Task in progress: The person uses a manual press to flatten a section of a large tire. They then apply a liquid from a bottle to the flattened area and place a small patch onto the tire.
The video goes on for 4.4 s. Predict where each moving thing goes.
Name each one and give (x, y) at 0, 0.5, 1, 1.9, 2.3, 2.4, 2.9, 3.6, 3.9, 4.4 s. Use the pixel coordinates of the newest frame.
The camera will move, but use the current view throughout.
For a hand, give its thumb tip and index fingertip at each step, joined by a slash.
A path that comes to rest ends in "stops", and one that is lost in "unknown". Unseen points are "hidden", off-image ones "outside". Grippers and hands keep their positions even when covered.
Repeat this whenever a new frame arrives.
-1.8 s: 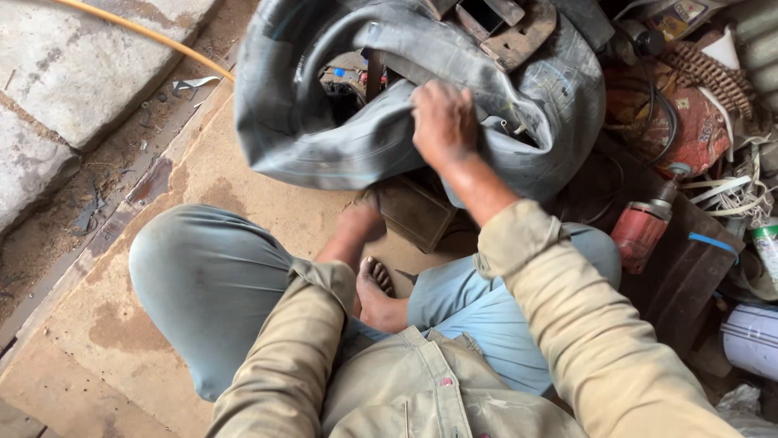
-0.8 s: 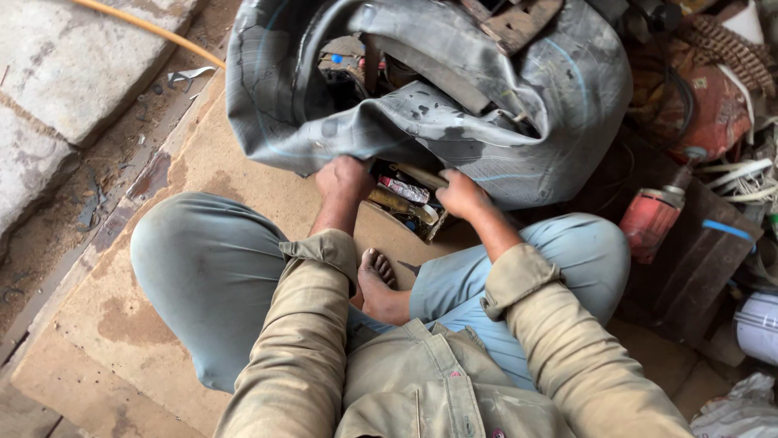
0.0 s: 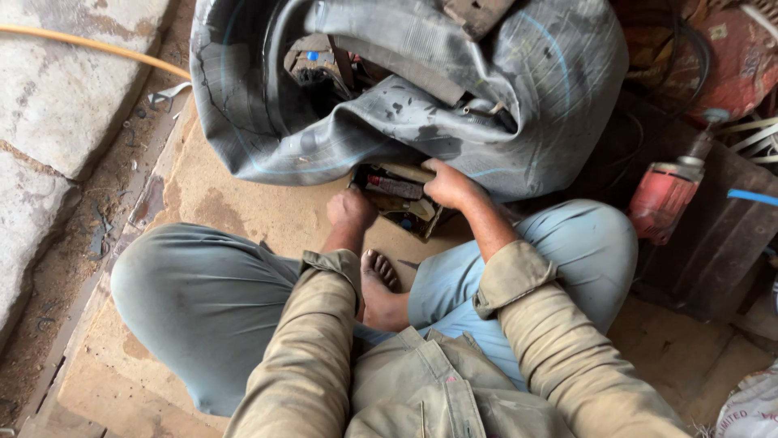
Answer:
grey rubber inner tube: (419, 43) (419, 43) (419, 43) (399, 28) (395, 36) (398, 29) (373, 35) stops
small matchbox: hidden hidden hidden hidden hidden hidden (369, 116) (349, 114) (331, 123) (336, 134)
left hand: (372, 201)/(358, 198) (384, 198)/(356, 186) (365, 210)/(350, 202) (359, 171)/(334, 150) (334, 128)/(294, 119) (345, 126)/(319, 125) (370, 114)/(358, 93) (325, 95)/(325, 96) (305, 96)/(316, 95) (324, 91)/(344, 93)
right hand: (431, 186)/(425, 165) (423, 191)/(420, 170) (414, 200)/(413, 180) (402, 154)/(402, 101) (400, 193)/(391, 192) (402, 213)/(389, 211) (378, 127)/(384, 103) (393, 109)/(380, 130) (363, 143)/(358, 128) (339, 166)/(325, 153)

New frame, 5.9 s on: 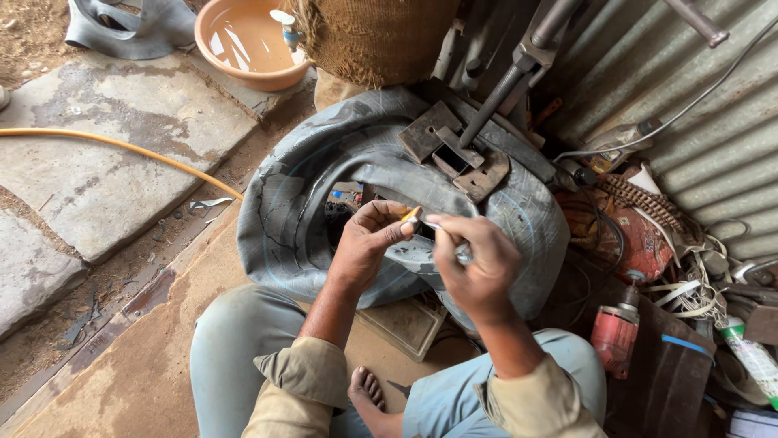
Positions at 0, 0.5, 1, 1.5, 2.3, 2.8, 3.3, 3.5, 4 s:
small matchbox: (410, 217) (393, 213) (396, 217) (406, 213) (404, 216) (405, 215) (392, 239) hidden hidden
matchstick: (430, 224) (491, 157) (491, 138) (475, 142) (472, 145) hidden hidden hidden hidden
left hand: (406, 228)/(403, 211) (397, 218)/(387, 205) (404, 218)/(392, 214) (414, 214)/(401, 212) (413, 217)/(401, 213) (412, 214)/(400, 213) (400, 240)/(387, 233) (395, 281)/(384, 280) (377, 335)/(374, 334)
right hand: (441, 225)/(441, 221) (506, 164)/(505, 167) (497, 141)/(500, 142) (481, 141)/(484, 143) (478, 144)/(479, 144) (484, 143)/(482, 142) (418, 291)/(418, 286) (388, 348)/(404, 320) (410, 329)/(416, 296)

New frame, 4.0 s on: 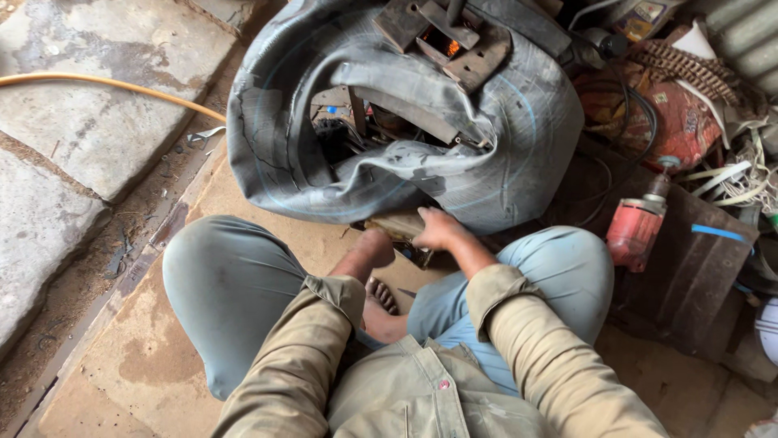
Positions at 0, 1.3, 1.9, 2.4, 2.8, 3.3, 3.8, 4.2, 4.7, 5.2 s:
left hand: (385, 251)/(383, 251) (412, 123)/(409, 62) (400, 137)/(416, 80) (405, 134)/(420, 82) (414, 125)/(418, 83) (419, 120)/(420, 80) stops
right hand: (416, 243)/(421, 209) outside outside outside outside outside outside outside outside outside

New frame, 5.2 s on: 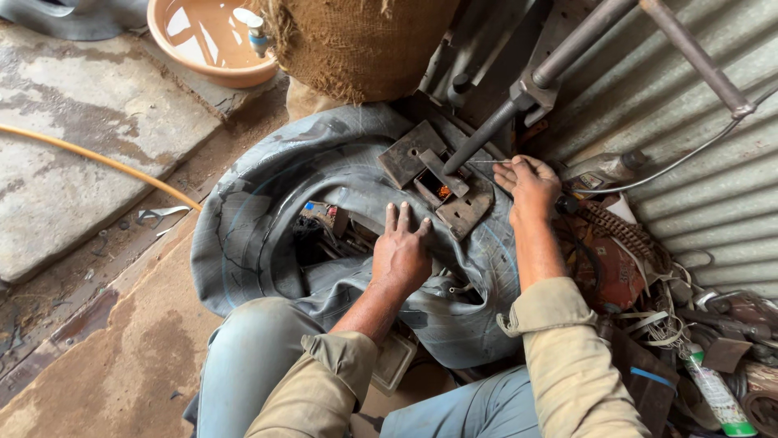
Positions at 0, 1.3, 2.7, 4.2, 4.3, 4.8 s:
thin metal rod: (489, 161) (490, 157) (439, 207) (447, 215) (453, 219) (637, 89)
left hand: (423, 255)/(429, 220) (423, 254)/(430, 220) (407, 271)/(424, 225) (401, 273)/(430, 221) (399, 274)/(430, 221) (409, 286)/(434, 221)
right hand: (517, 158)/(515, 157) (501, 153)/(503, 150) (428, 227)/(431, 218) (450, 237)/(452, 229) (459, 237)/(462, 229) (705, 111)/(715, 98)

